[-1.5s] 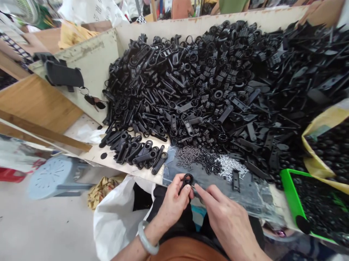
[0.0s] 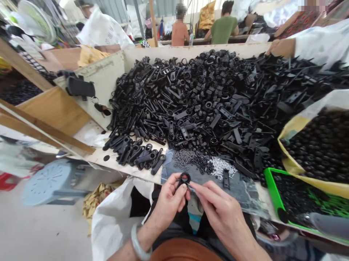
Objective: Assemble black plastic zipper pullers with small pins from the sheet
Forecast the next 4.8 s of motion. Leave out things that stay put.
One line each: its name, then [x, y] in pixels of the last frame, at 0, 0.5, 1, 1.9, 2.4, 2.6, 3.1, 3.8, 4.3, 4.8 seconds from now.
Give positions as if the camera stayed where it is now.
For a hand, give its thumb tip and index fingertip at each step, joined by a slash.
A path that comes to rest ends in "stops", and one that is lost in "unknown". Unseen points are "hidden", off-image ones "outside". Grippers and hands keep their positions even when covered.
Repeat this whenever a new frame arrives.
black ring-ended zipper puller: [184, 182] [182, 184] [182, 186] [180, 182] [190, 176] [191, 178] stops
thin metal pin tool: [191, 186] [187, 189] hidden hidden [249, 164] [250, 165] hidden hidden [197, 203] [198, 205]
flat black plastic puller cover: [244, 170] [244, 170] [244, 170] [244, 170] [244, 170] [241, 170] [198, 172] [198, 175] [190, 186] [192, 191]
left hand: [185, 181]/[185, 178] [185, 185]/[186, 183] [186, 185]/[185, 183] [187, 176]/[185, 178] [195, 172]/[192, 169] [198, 173]/[193, 171] [200, 179]/[194, 170] [183, 169]/[187, 165] [185, 167]/[191, 172] [198, 178]/[194, 168]
right hand: [201, 192]/[189, 184] [198, 191]/[186, 189] [200, 199]/[187, 192] [231, 179]/[224, 173] [253, 168]/[247, 170] [251, 169]/[246, 171] [198, 171]/[195, 160] [201, 189]/[196, 178] [199, 200]/[190, 189] [201, 200]/[192, 189]

